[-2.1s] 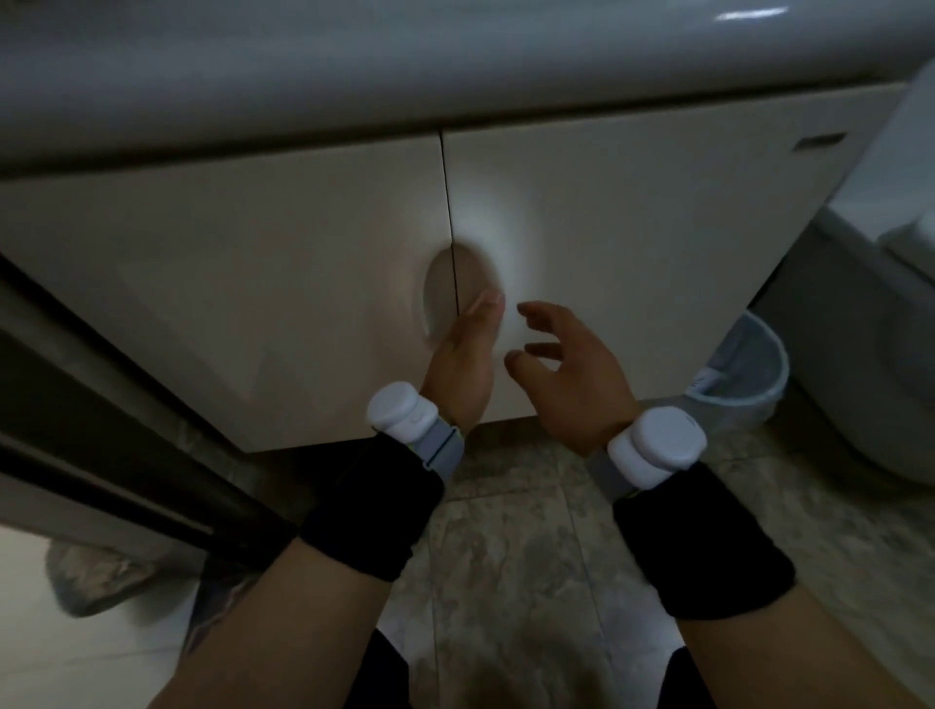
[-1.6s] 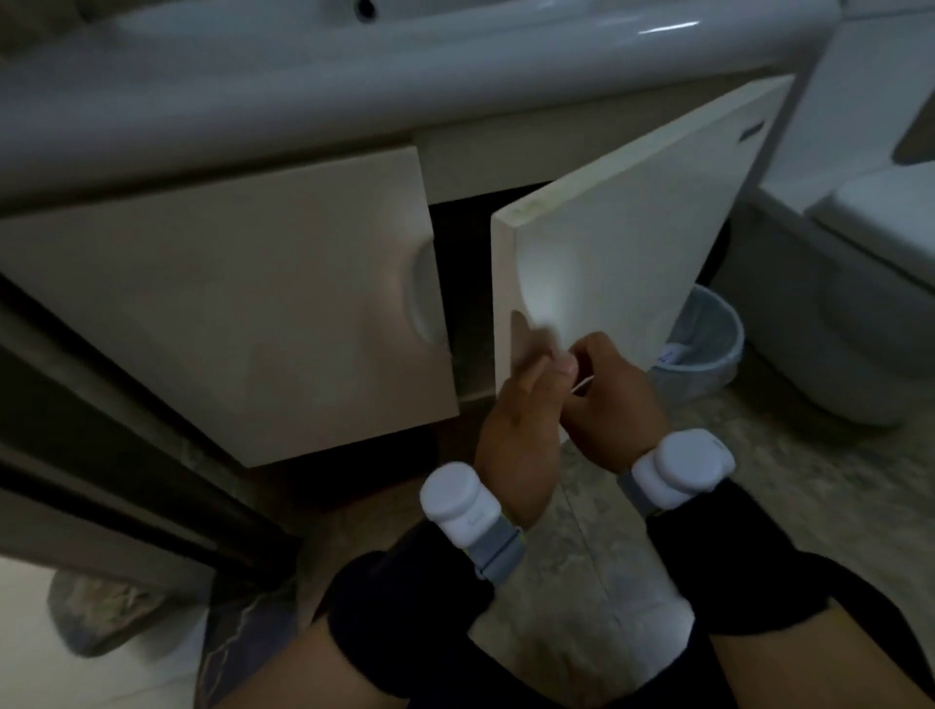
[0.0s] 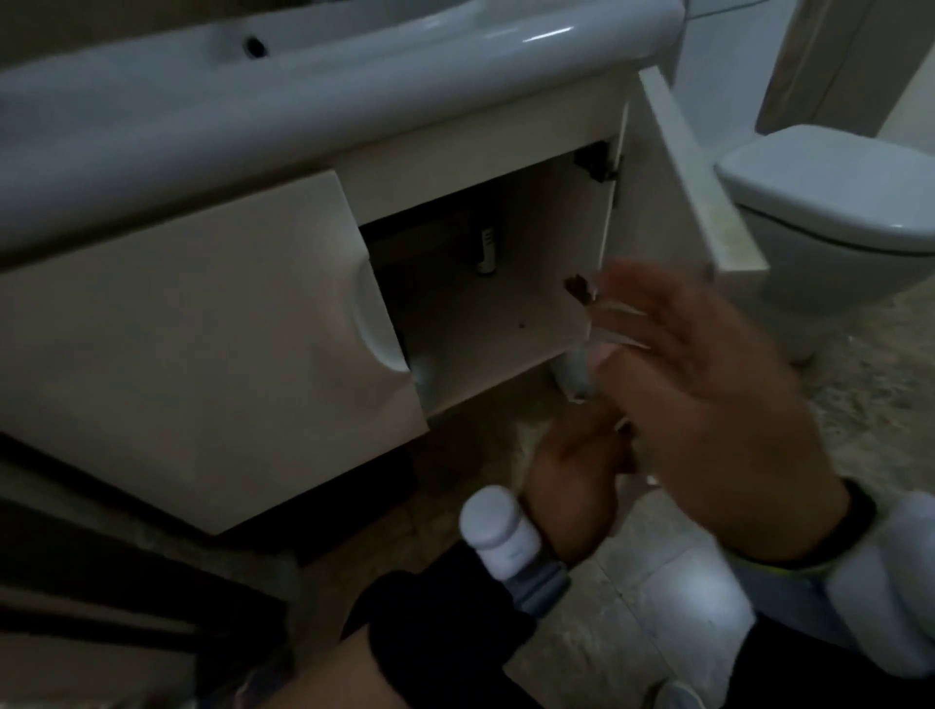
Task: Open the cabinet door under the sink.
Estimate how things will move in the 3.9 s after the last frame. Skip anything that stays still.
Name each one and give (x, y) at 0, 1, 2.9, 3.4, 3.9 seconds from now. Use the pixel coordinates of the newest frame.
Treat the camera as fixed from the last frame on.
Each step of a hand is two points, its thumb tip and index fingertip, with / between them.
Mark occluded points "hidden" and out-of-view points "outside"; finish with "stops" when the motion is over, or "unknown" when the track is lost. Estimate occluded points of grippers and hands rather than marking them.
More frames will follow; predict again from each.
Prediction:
white cabinet door with logo badge: (672, 234) (823, 276) (629, 312) stops
plain white cabinet door: (205, 344) (205, 344) (218, 431) (53, 580) outside
left hand: (614, 436)/(635, 420) (500, 374)/(530, 369) unknown
right hand: (594, 349)/(603, 258) (890, 243)/(885, 231) (376, 489)/(355, 456) outside outside

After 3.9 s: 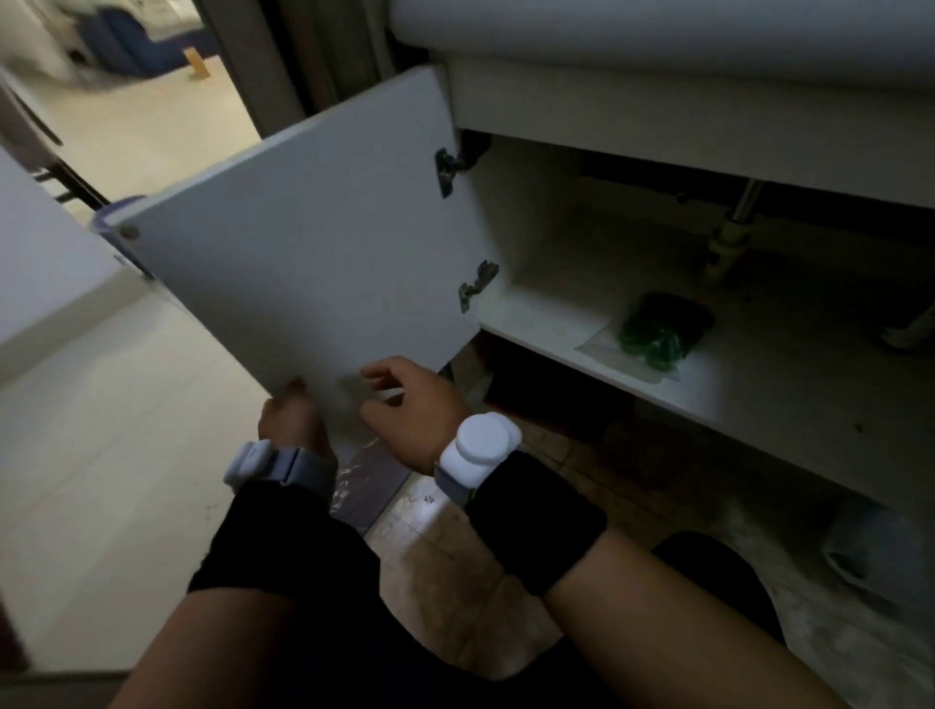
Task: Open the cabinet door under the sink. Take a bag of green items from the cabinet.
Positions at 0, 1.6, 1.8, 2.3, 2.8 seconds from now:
plain white cabinet door: (314, 263) (371, 269) stops
clear zip bag: (654, 335) (653, 337) (650, 346) (633, 390) (609, 362)
green detergent pods: (663, 330) (663, 329) (657, 341) (644, 386) (609, 387)
left hand: (336, 402)/(295, 396) (523, 422)/(538, 434) (533, 419)/(545, 429) (623, 426)/(589, 354) (603, 388)/(603, 368)
right hand: (359, 405)/(360, 373) (625, 363)/(636, 358) (629, 375)/(622, 375) (646, 394)/(643, 393) (652, 363)/(638, 369)

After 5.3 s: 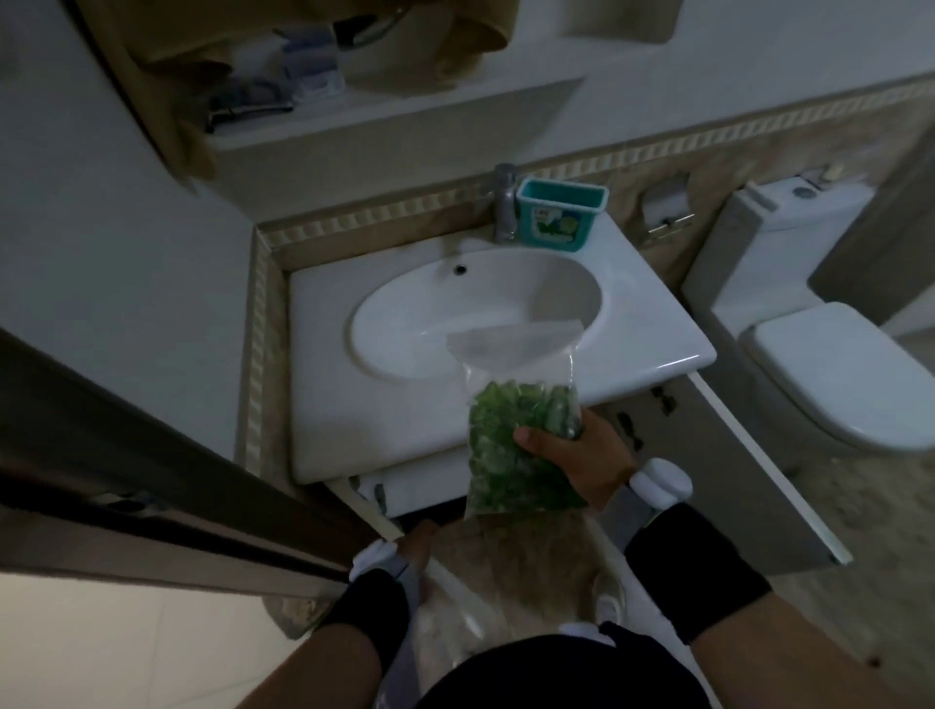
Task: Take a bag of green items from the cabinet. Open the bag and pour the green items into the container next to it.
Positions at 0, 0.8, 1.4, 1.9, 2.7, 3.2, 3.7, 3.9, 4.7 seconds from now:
white cabinet door with logo badge: (730, 482) (730, 482) (734, 471) (659, 425) (623, 384) (623, 384) hidden hidden hidden
plain white cabinet door: (373, 519) (446, 472) (446, 472) (446, 472) (446, 472) (446, 472) hidden hidden hidden
clear zip bag: (522, 421) (648, 364) (647, 387) (592, 394) (602, 306) (563, 268) (554, 236) (561, 206) (547, 206)
green detergent pods: (522, 446) (652, 382) (655, 403) (601, 410) (610, 328) (577, 293) (552, 265) (554, 234) (549, 234)
left hand: (448, 526)/(432, 536) (667, 369)/(633, 357) (658, 392)/(640, 381) (603, 403)/(581, 391) (560, 237)/(567, 230) (543, 212)/(539, 222) (563, 185)/(564, 199) (555, 176)/(565, 183) (533, 171)/(543, 173)
right hand: (517, 433)/(525, 408) (713, 315)/(668, 343) (740, 435)/(743, 460) (642, 399)/(626, 442) (603, 253)/(595, 275) (555, 228)/(558, 254) (569, 178)/(556, 206) (565, 153)/(562, 194) (550, 145)/(536, 180)

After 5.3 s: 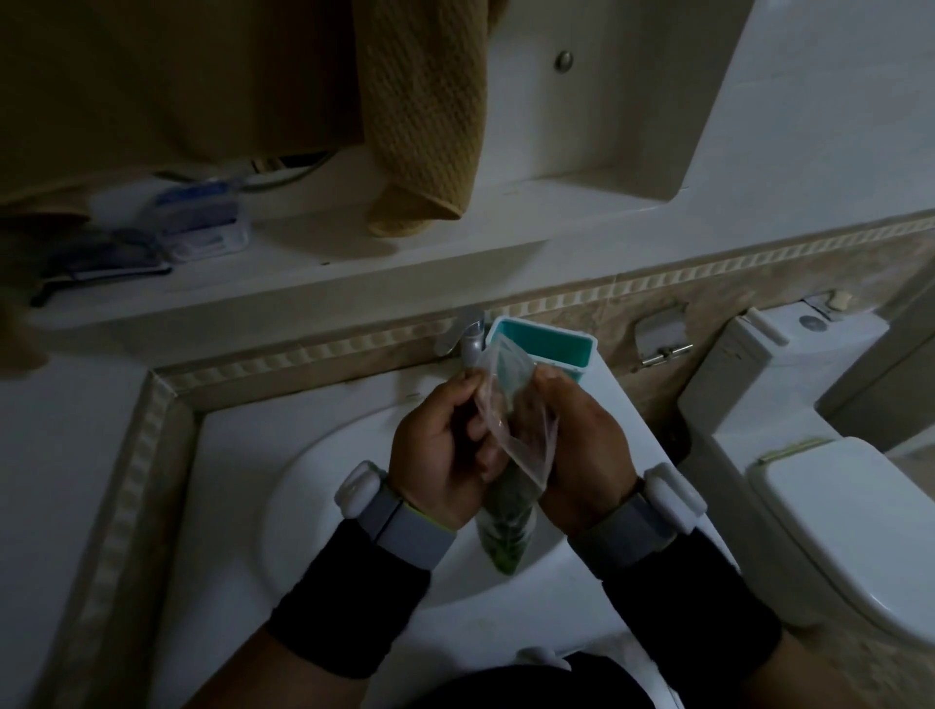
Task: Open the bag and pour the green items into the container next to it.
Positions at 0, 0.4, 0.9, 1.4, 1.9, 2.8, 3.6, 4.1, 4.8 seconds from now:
clear zip bag: (511, 460) (506, 434) (523, 410) (551, 360) (544, 306) (492, 376) (496, 396) (515, 394) (525, 374)
green detergent pods: (507, 529) (503, 434) (503, 452) (542, 407) (532, 346) (472, 376) (475, 395) (496, 394) (487, 381)
teal container with white hinged lid: (544, 352) (544, 352) (544, 352) (544, 352) (544, 352) (542, 356) (539, 372) (571, 379) (598, 402)
left hand: (479, 376)/(484, 411) (451, 366)/(451, 403) (494, 344)/(500, 373) (528, 270)/(533, 299) (553, 392)/(572, 428) (434, 352)/(472, 342) (453, 366)/(480, 366) (464, 365)/(496, 358) (472, 349)/(486, 328)
right hand: (530, 368)/(485, 375) (556, 362)/(565, 405) (575, 427)/(564, 391) (530, 388)/(524, 346) (529, 323)/(530, 306) (586, 353)/(589, 343) (570, 368)/(569, 374) (633, 350)/(612, 358) (684, 404)/(652, 379)

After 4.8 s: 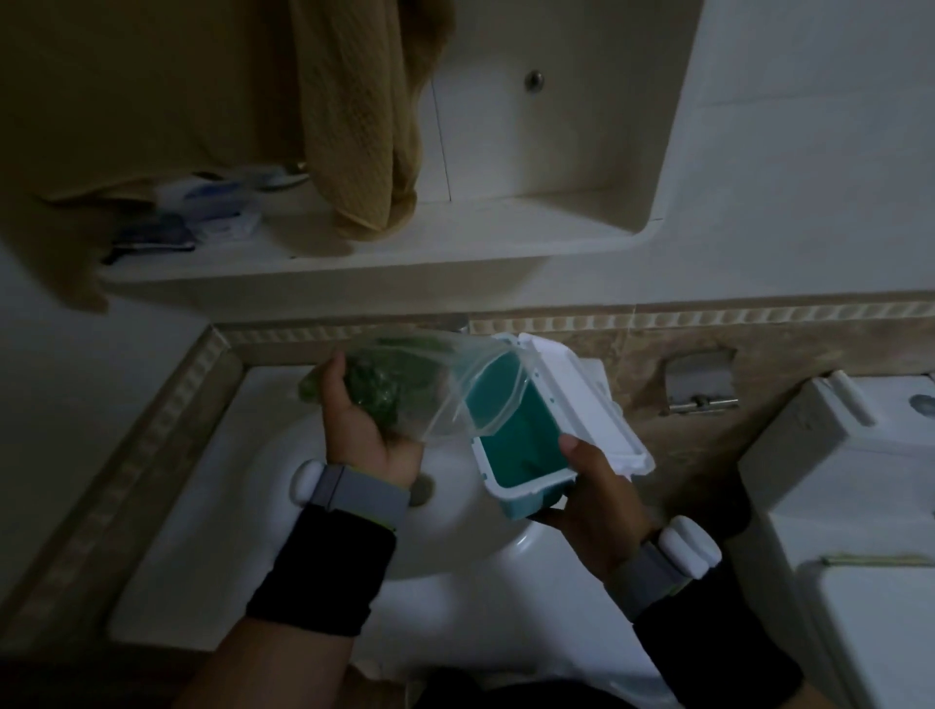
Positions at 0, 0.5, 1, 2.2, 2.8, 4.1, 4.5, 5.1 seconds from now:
clear zip bag: (416, 384) (406, 364) (419, 338) (440, 331) (468, 322) (502, 314) (501, 316) (492, 309)
green detergent pods: (373, 383) (370, 348) (391, 330) (445, 345) (520, 431) (555, 427) stops
teal container with white hinged lid: (526, 431) (537, 412) (537, 401) (523, 410) (534, 415) (557, 413) stops
left hand: (350, 350)/(396, 335) (352, 319)/(386, 309) (378, 294)/(376, 300) (402, 287)/(386, 285) (428, 273)/(408, 261) (452, 290)/(439, 264) (429, 290)/(427, 268) (400, 279)/(424, 255)
right hand: (553, 450)/(550, 418) (561, 422)/(562, 398) (559, 403)/(555, 390) (538, 408)/(544, 402) (558, 418)/(561, 402) (571, 416)/(574, 407) (573, 412)/(565, 408) (576, 417)/(573, 409)

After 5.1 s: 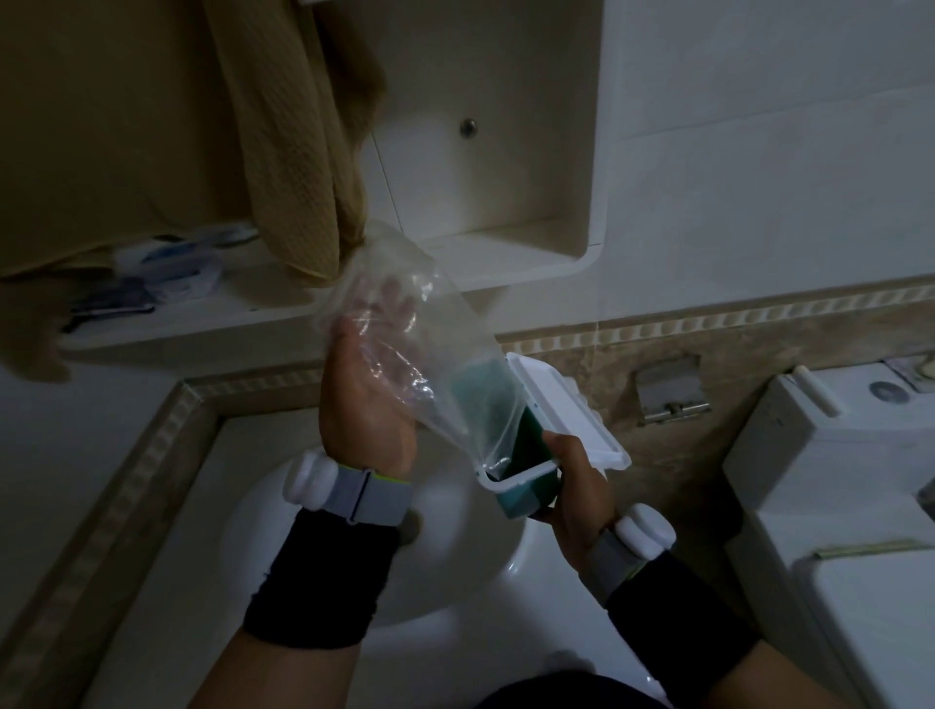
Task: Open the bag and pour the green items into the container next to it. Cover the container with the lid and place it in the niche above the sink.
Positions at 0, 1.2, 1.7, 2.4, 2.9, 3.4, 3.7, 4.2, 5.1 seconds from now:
clear zip bag: (424, 351) (417, 568) (417, 568) (417, 568) (417, 568) (417, 568) (417, 568) (417, 568) hidden
green detergent pods: (523, 453) (503, 445) (456, 445) hidden hidden hidden hidden hidden hidden
teal container with white hinged lid: (529, 437) (510, 445) (462, 453) (457, 458) (466, 429) (458, 416) (464, 415) (470, 422) outside
left hand: (349, 325)/(372, 299) (413, 482)/(385, 477) (343, 377)/(406, 384) (350, 392)/(383, 399) (379, 392)/(367, 350) (404, 379)/(421, 388) (413, 380)/(424, 388) (449, 395)/(432, 382) outside
right hand: (540, 441)/(539, 432) (554, 440)/(552, 427) (534, 380)/(496, 409) (539, 368)/(510, 361) (536, 379)/(503, 391) (522, 379)/(505, 386) (527, 376)/(511, 387) (541, 362)/(516, 387) outside

